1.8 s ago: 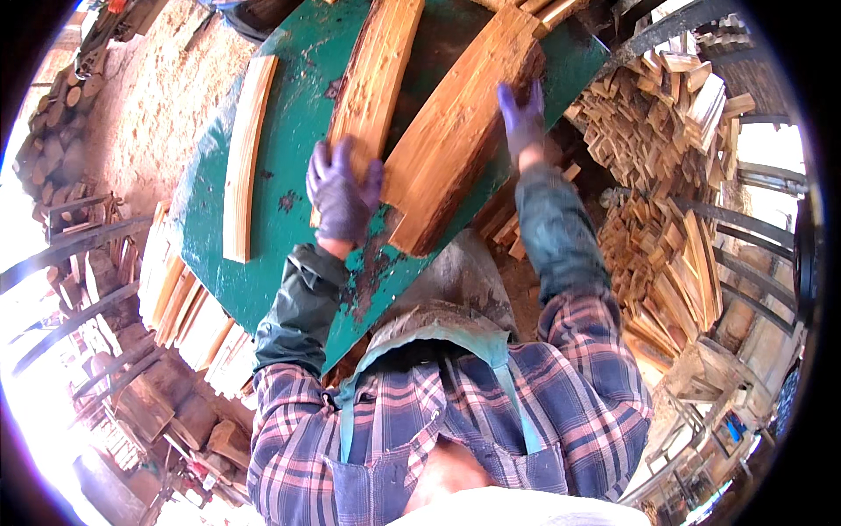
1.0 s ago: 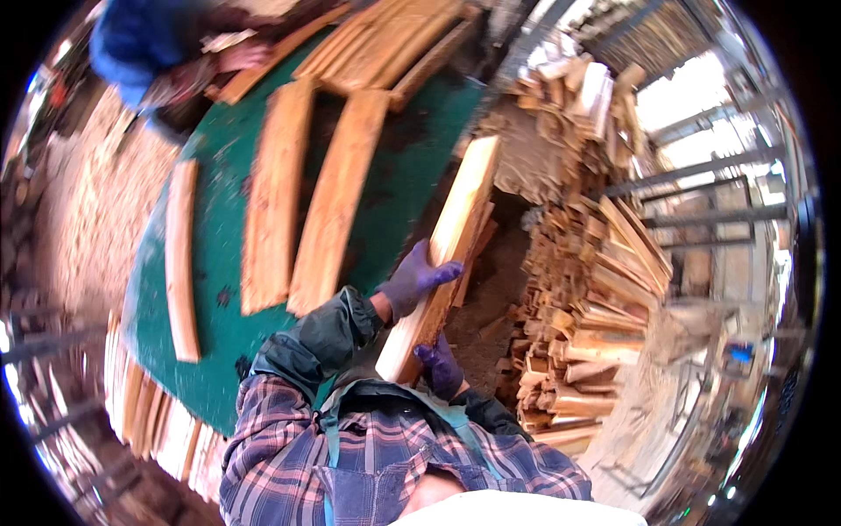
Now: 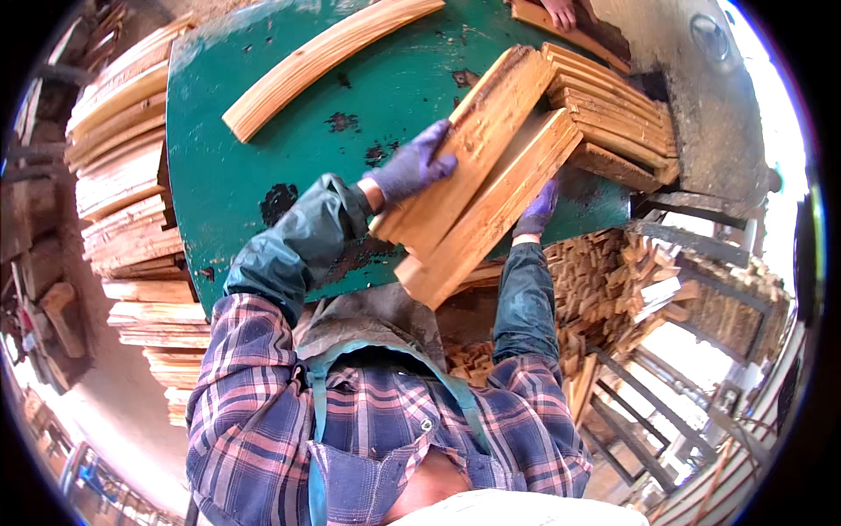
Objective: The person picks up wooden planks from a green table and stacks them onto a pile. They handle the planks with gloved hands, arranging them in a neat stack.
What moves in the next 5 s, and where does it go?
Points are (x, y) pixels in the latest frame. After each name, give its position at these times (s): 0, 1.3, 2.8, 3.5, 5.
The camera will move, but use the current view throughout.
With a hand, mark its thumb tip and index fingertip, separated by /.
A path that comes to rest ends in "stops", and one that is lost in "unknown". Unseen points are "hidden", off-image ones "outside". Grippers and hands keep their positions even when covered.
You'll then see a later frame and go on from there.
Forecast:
pale wooden plank: (322, 58) (322, 58) (163, 12) (130, 106) (130, 106)
bundle of wooden planks: (467, 147) (156, 301) hidden hidden hidden
narrow bundle of wooden planks: (493, 210) (154, 306) hidden hidden hidden
bark-edged wood slab: (615, 166) hidden (536, 160) (498, 180) hidden
bundle of wooden planks: (611, 105) (611, 105) (611, 105) (421, 121) (364, 212)
left hand: (455, 160)/(443, 121) (109, 370)/(110, 347) (171, 51)/(157, 14) (321, 150)/(291, 126) (230, 352)/(218, 321)
right hand: (548, 180)/(546, 168) (81, 273)/(78, 250) (594, 158)/(589, 194) (444, 211)/(488, 224) (293, 236)/(314, 213)

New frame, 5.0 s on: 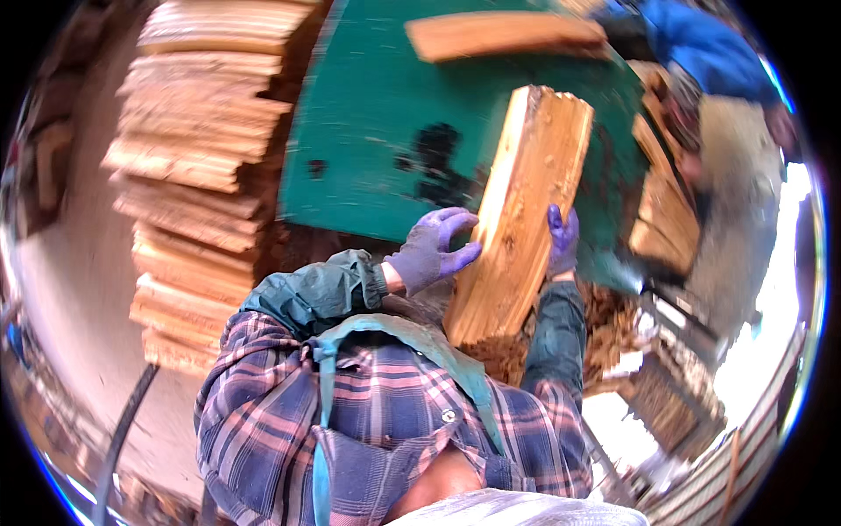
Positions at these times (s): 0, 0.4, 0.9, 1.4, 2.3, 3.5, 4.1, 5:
pale wooden plank: (506, 36) (506, 36) (506, 36) (506, 36) (605, 75) (599, 88) stops
bundle of wooden planks: (523, 210) (446, 163) (218, 232) (206, 210) stops
single wooden plank: hidden hidden hidden (214, 267) (665, 157) (622, 134) stops
bundle of wooden planks: (664, 221) (664, 221) (664, 221) (664, 221) (664, 221) (620, 235) (602, 258) (588, 236)
bark-edged wood slab: hidden hidden hidden hidden (667, 316) (669, 312) (631, 341) hidden
left hand: (472, 247)/(469, 219) (402, 251)/(350, 186) (201, 335)/(170, 292) (204, 256)/(202, 268) (552, 85)/(586, 48) (643, 227)/(633, 204) (588, 294)/(596, 275) (601, 232)/(604, 193)
right hand: (554, 208)/(553, 202) (469, 170)/(481, 131) (155, 299)/(144, 205) (266, 315)/(271, 290) (557, 264)/(551, 248) (634, 268)/(633, 282) (578, 333)/(566, 310) (620, 312)/(615, 296)

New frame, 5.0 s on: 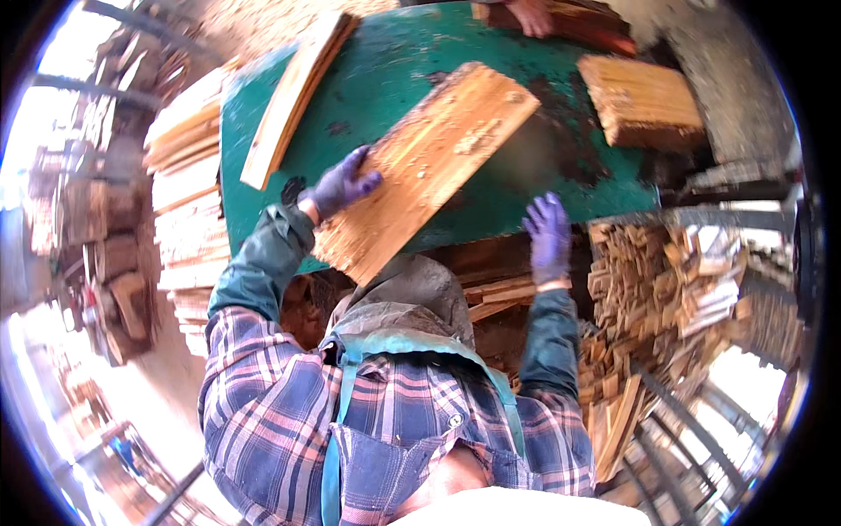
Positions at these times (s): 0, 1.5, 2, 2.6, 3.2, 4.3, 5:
bundle of wooden planks: (423, 171) (208, 318) (212, 321) hidden hidden hidden hidden
thin plank with dark bark edge: hidden (212, 346) (219, 348) (436, 184) hidden hidden hidden
bundle of wooden planks: (640, 101) (640, 101) (640, 101) (640, 101) (640, 101) (430, 50) (436, 64)
left hand: (380, 164)/(368, 136) (223, 345)/(222, 340) (224, 339)/(225, 350) (358, 197)/(370, 171) (505, 0)/outside (380, 122)/(379, 107) (427, 130)/(402, 104)
right hand: (556, 204)/(552, 192) (202, 290)/(210, 301) (263, 326)/(271, 319) (353, 224)/(367, 204) (645, 113)/(655, 125) (456, 117)/(479, 125) (500, 65)/(511, 65)

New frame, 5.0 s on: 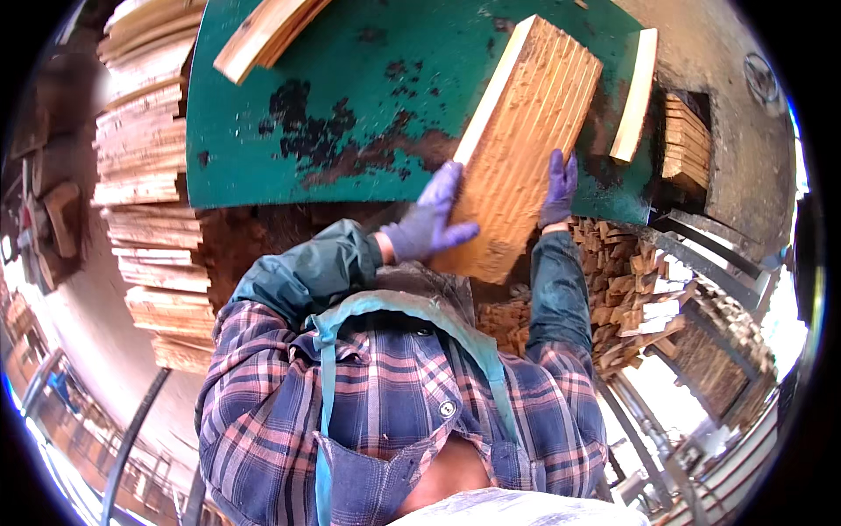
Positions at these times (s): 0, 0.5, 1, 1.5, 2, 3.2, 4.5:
pale wooden plank: (260, 32) (260, 32) (260, 32) (260, 32) (260, 32) hidden (219, 11)
bundle of wooden planks: (519, 151) (442, 179) (440, 173) (428, 178) (434, 191) (181, 273) hidden
single wooden plank: (497, 92) (409, 134) (368, 85) outside stops
thin wooden strip: hidden (491, 196) (515, 191) hidden hidden hidden hidden
left hand: (472, 222)/(455, 163) (382, 228)/(373, 185) (340, 159)/(333, 120) (311, 156)/(313, 137) (372, 250)/(375, 186) (255, 291)/(255, 297) (215, 80)/(203, 64)
right hand: (564, 156)/(570, 150) (503, 186)/(496, 178) (492, 188)/(509, 195) (527, 130)/(513, 118) (389, 207)/(376, 213) (274, 281)/(282, 279) (445, 103)/(443, 96)

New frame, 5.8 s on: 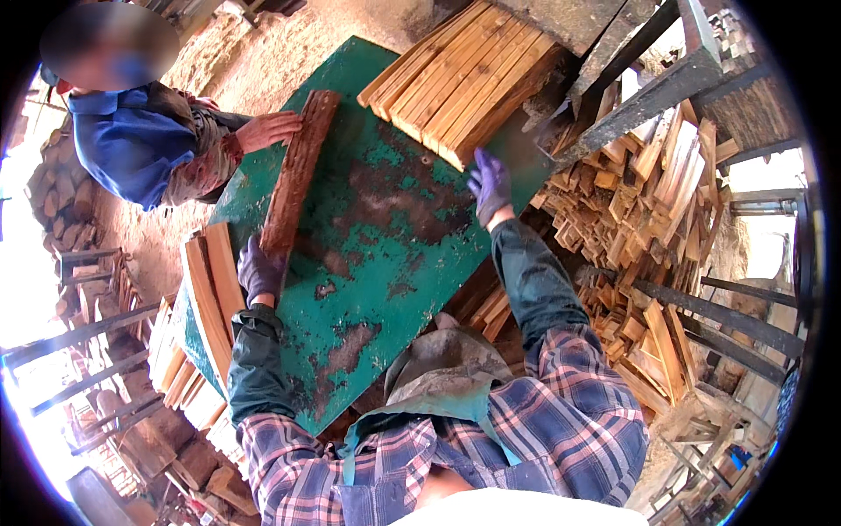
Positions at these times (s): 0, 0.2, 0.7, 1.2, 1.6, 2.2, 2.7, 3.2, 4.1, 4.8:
long bark-covered slab: (297, 178) (299, 149) (299, 149) (299, 149) (299, 149) (299, 149) hidden hidden hidden hidden
bundle of wooden planks: (463, 79) (468, 78) (471, 81) (429, 198) (404, 241) (404, 241) (400, 293) (355, 430) outside (324, 524)
bark-edged wood slab: hidden hidden (510, 102) (473, 194) (444, 320) hidden hidden hidden hidden hidden
left hand: (284, 250)/(261, 231) (348, 161)/(332, 139) (401, 94)/(390, 94) (364, 249)/(352, 243) (430, 312)/(438, 311) (487, 260)/(478, 220) (464, 367)/(422, 332) (366, 439)/(352, 420) (357, 525)/outside (346, 507)/(345, 516)
right hand: (472, 148)/(476, 153) (477, 110)/(510, 121) (457, 115)/(502, 125) (426, 249)/(462, 225) (426, 384)/(428, 352) (621, 222)/(611, 209) (438, 240)/(439, 217) (390, 369)/(379, 356) (297, 497)/(309, 500) (330, 506)/(334, 499)

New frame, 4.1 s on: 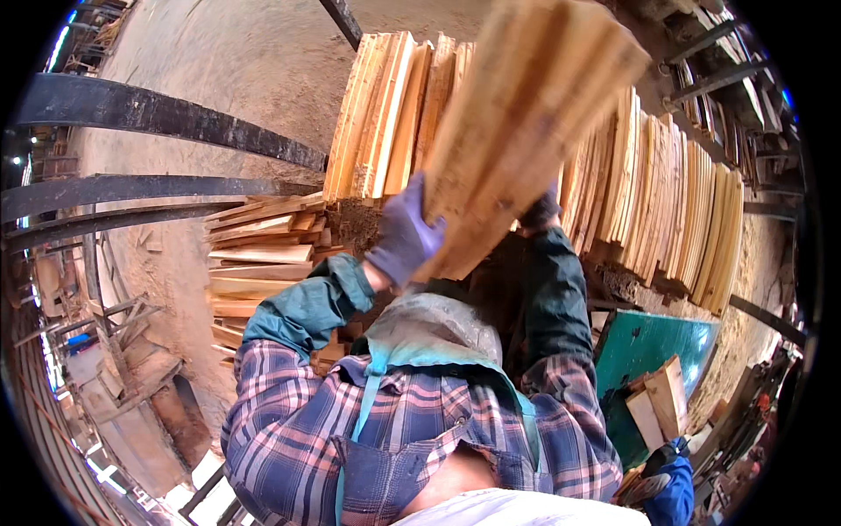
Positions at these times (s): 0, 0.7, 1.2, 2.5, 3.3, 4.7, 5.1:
bundle of wooden planks: (519, 131) (477, 129) hidden hidden hidden hidden hidden
narrow wooden plank: hidden (515, 127) (657, 412) hidden hidden hidden hidden
bundle of wooden planks: outside outside outside outside outside (621, 503) (620, 438)
left hand: (442, 216)/(419, 170) (475, 219)/(458, 179) (612, 407)/(635, 383) (648, 441)/(672, 425) outside outside/(623, 514) (639, 461)/(649, 415)
right hand: (553, 164)/(525, 156) (503, 210)/(494, 198) (640, 389)/(637, 381) (646, 513)/outside (595, 517)/(597, 504) outside/(621, 524) (645, 475)/(638, 467)

